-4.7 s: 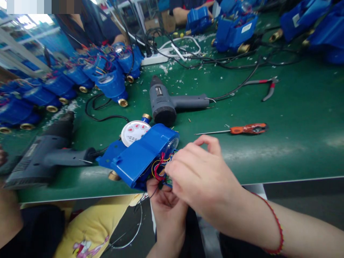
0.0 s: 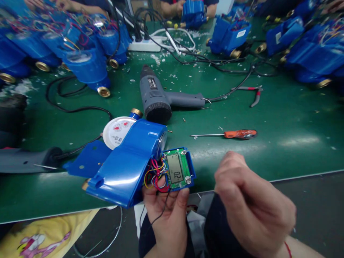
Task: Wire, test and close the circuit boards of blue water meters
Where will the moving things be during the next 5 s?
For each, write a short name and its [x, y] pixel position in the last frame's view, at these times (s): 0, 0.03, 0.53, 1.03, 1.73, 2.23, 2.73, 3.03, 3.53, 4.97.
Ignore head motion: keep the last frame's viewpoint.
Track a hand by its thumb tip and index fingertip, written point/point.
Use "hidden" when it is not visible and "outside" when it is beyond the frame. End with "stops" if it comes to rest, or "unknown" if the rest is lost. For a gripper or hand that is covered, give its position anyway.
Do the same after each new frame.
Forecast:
blue water meter with wired LCD board: [128, 159] [128, 159] [131, 158] [127, 163] [95, 158] [100, 155] [91, 153] [103, 146] [108, 143] [114, 176]
right hand: [213, 180]/[219, 197] [220, 173]/[222, 188] [187, 186]/[185, 148] [189, 176]/[182, 143] [159, 168]/[129, 136] [121, 188]/[139, 174] [107, 170]/[130, 160] [116, 152]/[128, 152] [137, 134]/[150, 130] [109, 182]/[138, 117]

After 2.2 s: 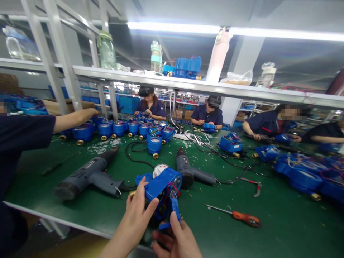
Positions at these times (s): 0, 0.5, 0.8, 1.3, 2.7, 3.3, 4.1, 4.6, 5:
blue water meter with wired LCD board: [160, 191] [159, 188] [161, 187] [164, 186] [170, 203] [171, 202] [188, 207] [176, 201] [172, 203]
right hand: [174, 210]/[169, 219] [170, 198]/[168, 203] [174, 191]/[168, 197] [184, 185]/[183, 187] [178, 199]/[187, 177] [179, 208]/[187, 181] [192, 198]/[188, 173] [193, 231]/[187, 222] [176, 221]/[179, 193]

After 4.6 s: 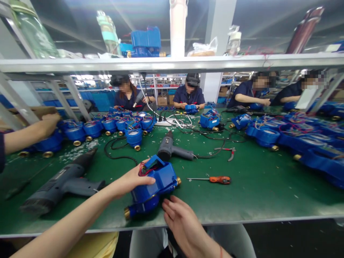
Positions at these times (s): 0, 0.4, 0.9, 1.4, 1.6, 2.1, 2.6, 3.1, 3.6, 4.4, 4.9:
blue water meter with wired LCD board: [154, 185] [148, 188] [158, 161] [159, 143] [166, 150] [180, 137] [166, 142] [171, 154] [197, 170] [236, 184] [269, 191]
left hand: [156, 180]/[156, 162] [142, 178]/[144, 176] [140, 154]/[145, 154] [140, 162]/[144, 142] [142, 166]/[145, 139] [157, 127]/[162, 120] [148, 156]/[165, 147] [151, 155]/[158, 151] [199, 166]/[177, 143] [245, 187]/[219, 151] unknown
right hand: [170, 205]/[168, 198] [148, 202]/[156, 177] [167, 170]/[164, 153] [181, 169]/[177, 147] [185, 175]/[180, 151] [191, 164]/[183, 145] [160, 144]/[165, 138] [186, 156]/[184, 149] [211, 184]/[201, 165] [258, 201]/[230, 173] [305, 221]/[262, 175]

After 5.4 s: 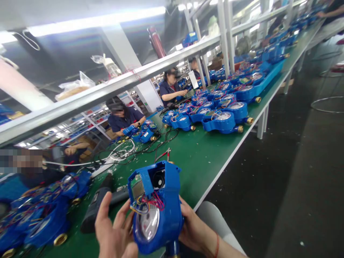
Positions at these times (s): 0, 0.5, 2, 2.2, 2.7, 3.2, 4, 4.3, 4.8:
blue water meter with wired LCD board: [157, 208] [178, 172] [187, 168] stops
right hand: [171, 204]/[160, 194] [186, 163]/[185, 173] [186, 157]/[179, 142] [185, 156]/[179, 142] [187, 154]/[180, 142] [189, 153]/[181, 141] [185, 154]/[182, 141] [185, 154]/[180, 144] [185, 146]/[180, 145]

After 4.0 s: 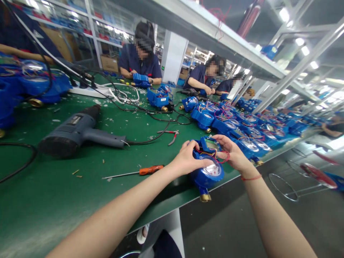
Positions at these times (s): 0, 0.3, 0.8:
left hand: [212, 164]/[200, 153] [211, 162]/[198, 142] [207, 158]/[187, 140]
right hand: [215, 154]/[213, 139] [214, 154]/[209, 140] [225, 148]/[213, 142]

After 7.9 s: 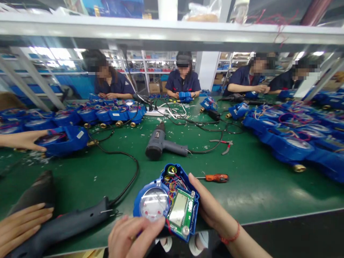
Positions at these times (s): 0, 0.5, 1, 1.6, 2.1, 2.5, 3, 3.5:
blue water meter with wired LCD board: [167, 202] [176, 208] [186, 212] [187, 216] [190, 204] [166, 195] [167, 195] [171, 193]
right hand: [187, 174]/[173, 180] [200, 180]/[187, 177] [227, 246]/[212, 201] [204, 257]/[211, 205] [180, 256]/[182, 197] [206, 193]/[203, 178] [203, 201]/[198, 189] [182, 214]/[168, 216]

